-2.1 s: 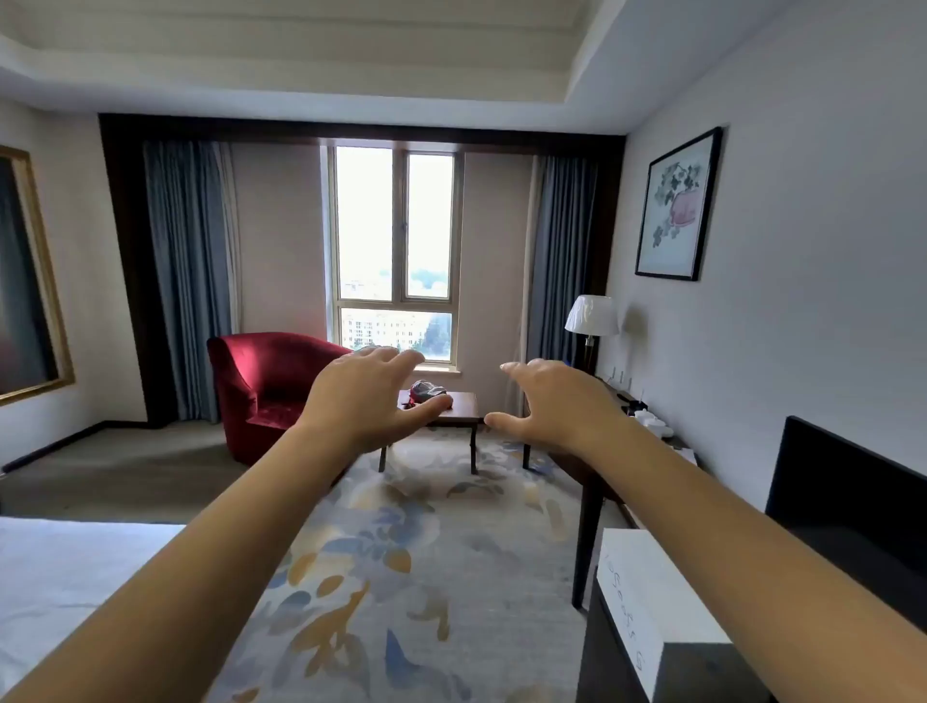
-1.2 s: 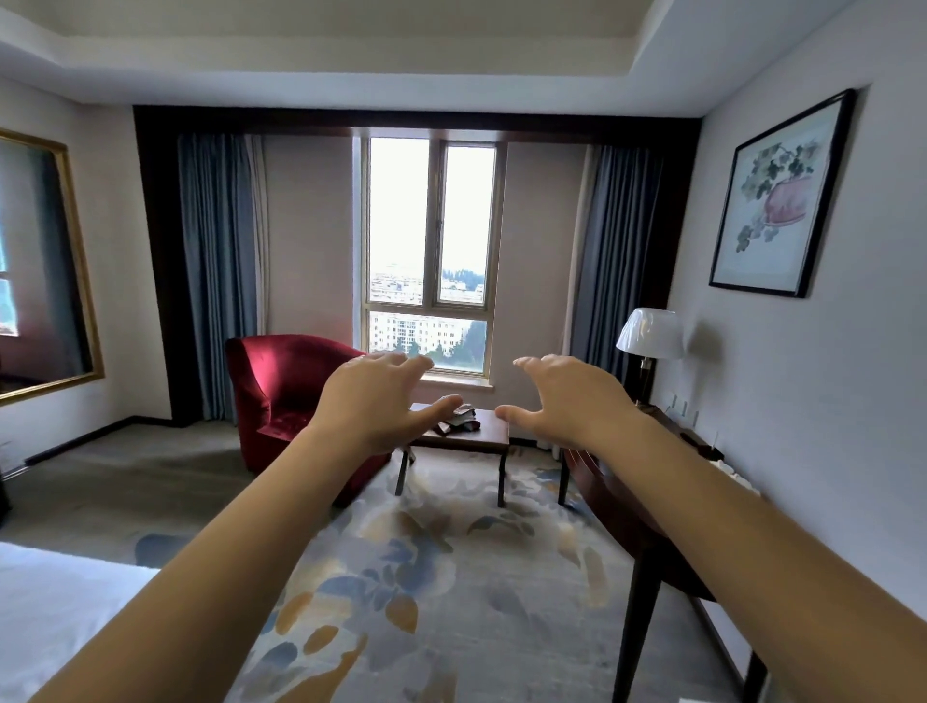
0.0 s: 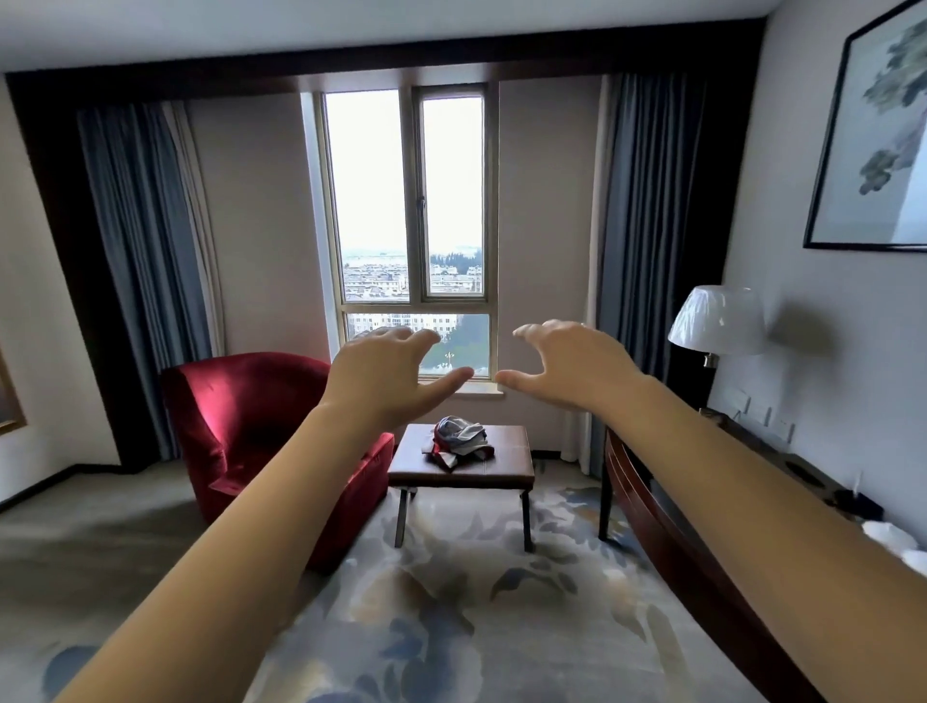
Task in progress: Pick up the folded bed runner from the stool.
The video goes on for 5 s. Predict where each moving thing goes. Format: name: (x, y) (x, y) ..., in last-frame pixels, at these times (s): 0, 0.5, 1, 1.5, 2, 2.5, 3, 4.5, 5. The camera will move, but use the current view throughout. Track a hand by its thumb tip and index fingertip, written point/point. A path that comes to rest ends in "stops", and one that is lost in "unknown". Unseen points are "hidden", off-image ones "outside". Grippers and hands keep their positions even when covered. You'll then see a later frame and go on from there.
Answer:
left hand: (469, 369)/(440, 336) (481, 322)/(462, 302) (466, 299)/(453, 285) (466, 290)/(454, 281) (468, 288)/(456, 281) (459, 290)/(451, 285) (457, 311)/(449, 311) (455, 430)/(452, 422) (451, 440)/(451, 433)
right hand: (494, 372)/(514, 322) (493, 327)/(502, 302) (475, 297)/(484, 283) (475, 293)/(481, 282) (475, 290)/(480, 282) (463, 291)/(469, 285) (461, 312)/(467, 309) (468, 437)/(459, 419) (469, 444)/(458, 430)

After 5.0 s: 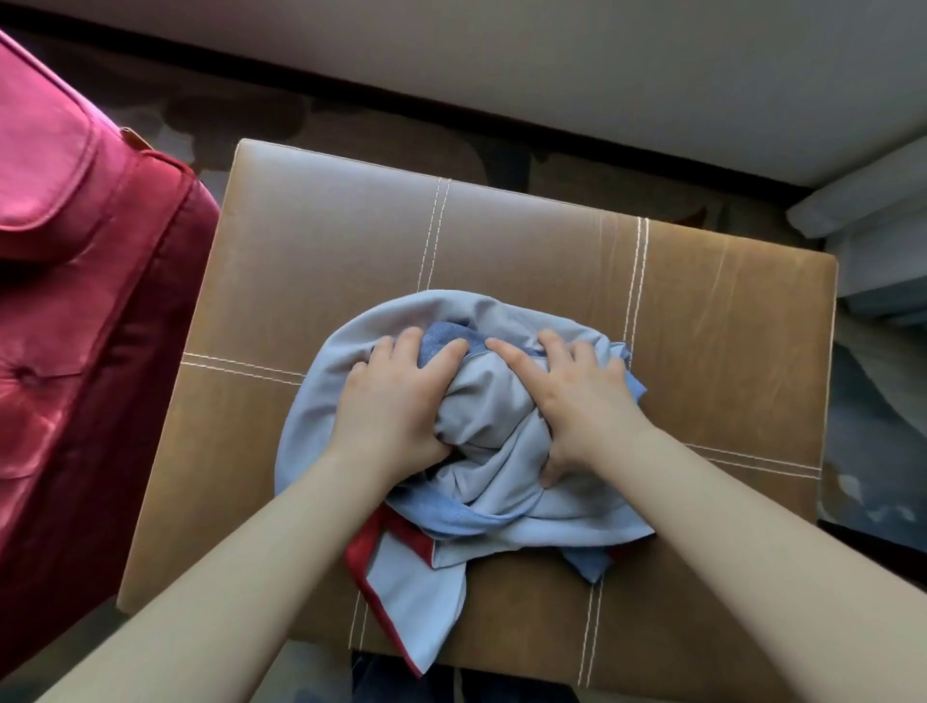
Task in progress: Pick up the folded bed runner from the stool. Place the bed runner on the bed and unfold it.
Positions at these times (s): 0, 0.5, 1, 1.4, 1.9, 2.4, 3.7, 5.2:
grey, blue and red bed runner: (471, 435) (479, 447) (525, 351) hidden hidden hidden hidden hidden
left hand: (447, 434)/(457, 344) (441, 412)/(449, 362) (458, 281)/(462, 168) unknown
right hand: (540, 475)/(495, 334) (549, 426)/(506, 360) (653, 327)/(591, 184) unknown

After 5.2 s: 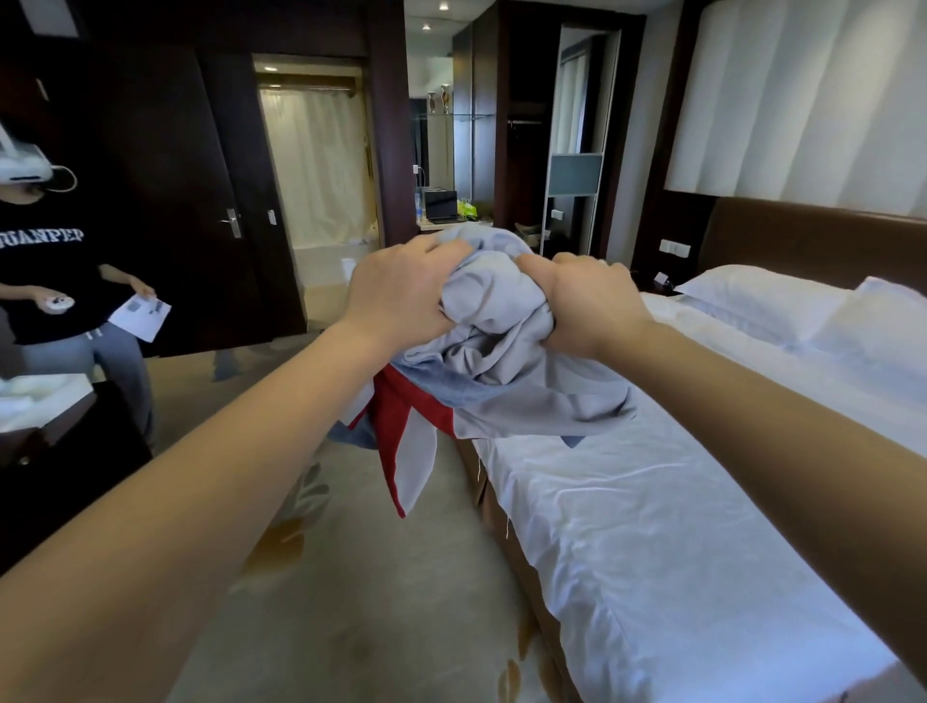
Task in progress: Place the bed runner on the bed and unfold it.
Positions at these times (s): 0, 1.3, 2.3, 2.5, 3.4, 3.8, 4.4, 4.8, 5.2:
grey, blue and red bed runner: (485, 341) (550, 242) (605, 232) (608, 233) (594, 314) (581, 360) (575, 398) (579, 410) (580, 411)
left hand: (464, 298)/(464, 251) (546, 223)/(549, 200) (605, 217)/(611, 201) (607, 219)/(617, 204) (596, 302)/(610, 295) (580, 351)/(593, 346) (568, 395)/(581, 391) (565, 411)/(585, 402) (569, 414)/(586, 404)
right hand: (536, 317)/(519, 264) (574, 238)/(572, 209) (626, 231)/(630, 210) (625, 234)/(631, 214) (607, 317)/(616, 306) (591, 367)/(601, 355) (586, 406)/(593, 400) (583, 424)/(598, 408) (587, 426)/(601, 409)

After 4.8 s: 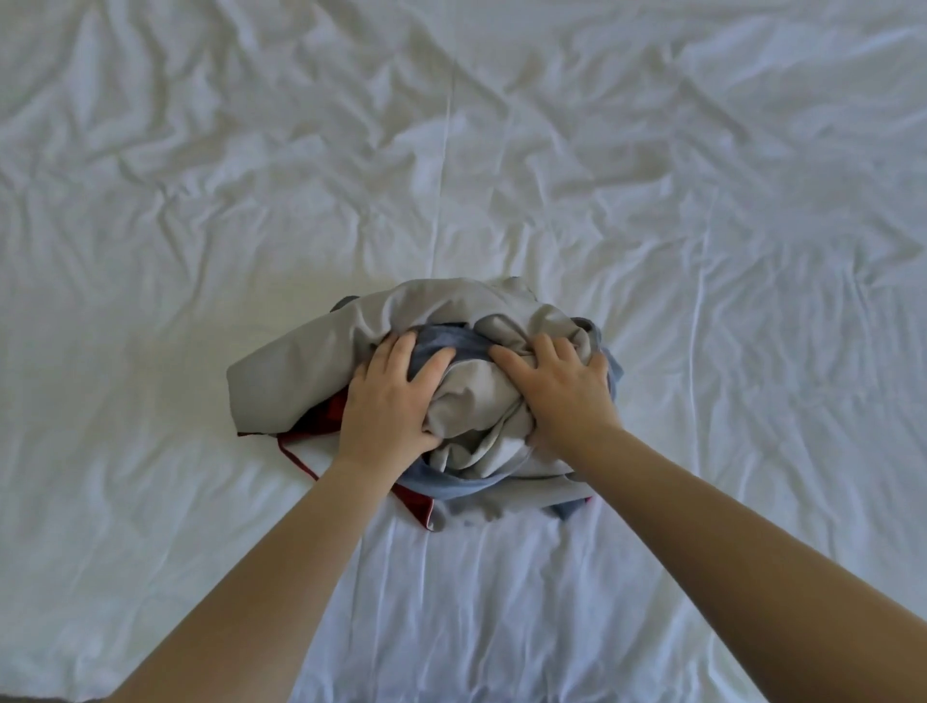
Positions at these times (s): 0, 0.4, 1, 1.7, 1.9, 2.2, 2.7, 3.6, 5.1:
grey, blue and red bed runner: (456, 399) (458, 395) (466, 399) (522, 386) (526, 382) (508, 392) (506, 366) (318, 331) (380, 362)
left hand: (433, 438)/(438, 358) (446, 429)/(439, 352) (426, 429)/(424, 381) (607, 507)/(615, 479) (617, 499)/(595, 475) (459, 443)/(444, 380) (342, 419)/(337, 364) (72, 333)/(93, 315) (480, 470)/(491, 453)
right hand: (516, 429)/(495, 346) (518, 416)/(493, 334) (555, 417)/(529, 344) (701, 382)/(681, 383) (686, 380)/(647, 376) (643, 366)/(593, 344) (409, 395)/(359, 330) (184, 314)/(186, 304) (531, 418)/(504, 426)

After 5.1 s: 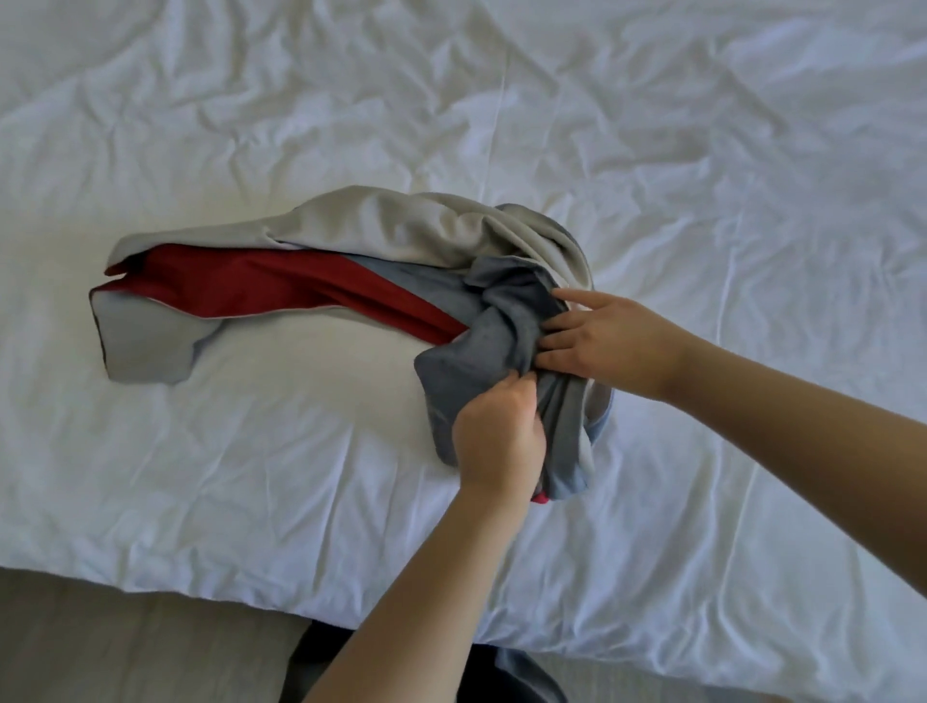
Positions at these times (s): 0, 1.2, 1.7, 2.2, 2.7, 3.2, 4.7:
grey, blue and red bed runner: (435, 290) (479, 299) (546, 316) (636, 326) (629, 316) (659, 320) (723, 335)
left hand: (521, 392)/(530, 381) (518, 442)/(516, 370) (636, 445)/(637, 394) (773, 421)/(771, 377) (683, 383)/(689, 352) (711, 437)/(726, 401) (895, 294)/(892, 305)
right hand: (570, 353)/(542, 361) (613, 496)/(558, 452) (725, 428)/(736, 455) (872, 398)/(832, 393) (748, 385)/(742, 341) (819, 417)/(796, 416) outside

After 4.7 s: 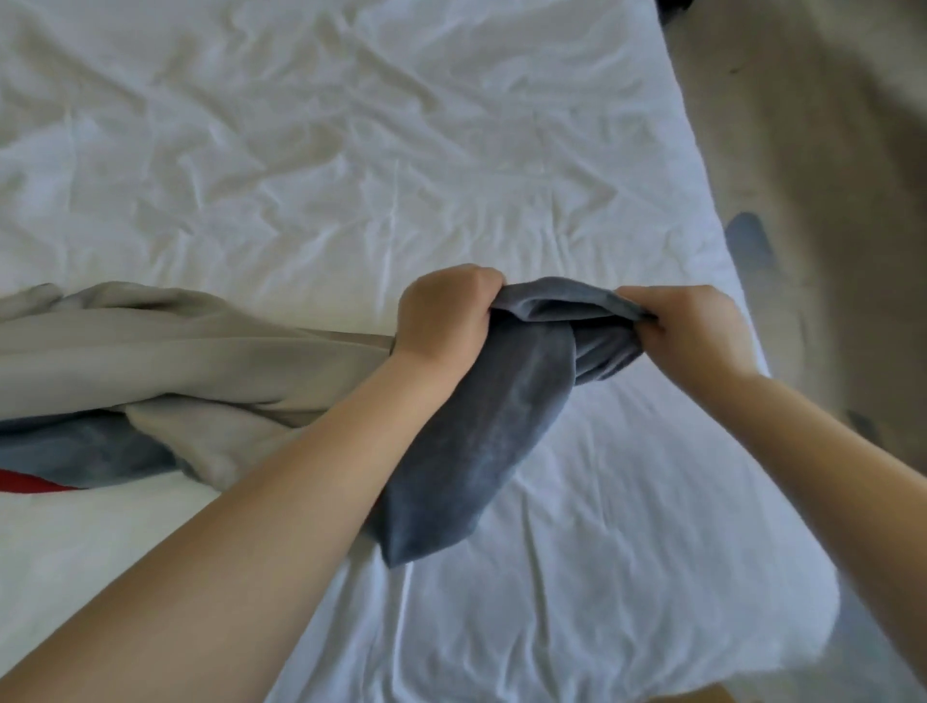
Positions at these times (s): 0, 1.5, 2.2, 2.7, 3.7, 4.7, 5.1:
grey, blue and red bed runner: (297, 384) (249, 423) (282, 480) (271, 398) (156, 429) (142, 506) (145, 534)
left hand: (476, 287)/(492, 295) (548, 559)/(560, 553) (540, 607)/(555, 561) (461, 375)/(459, 332) (329, 416)/(353, 405) (63, 687)/(101, 650) (298, 698)/(304, 630)
right hand: (644, 321)/(639, 333) (610, 486)/(595, 492) (620, 604)/(616, 576) (530, 377)/(530, 330) (474, 416)/(467, 414) outside/(196, 702) (421, 692)/(396, 654)

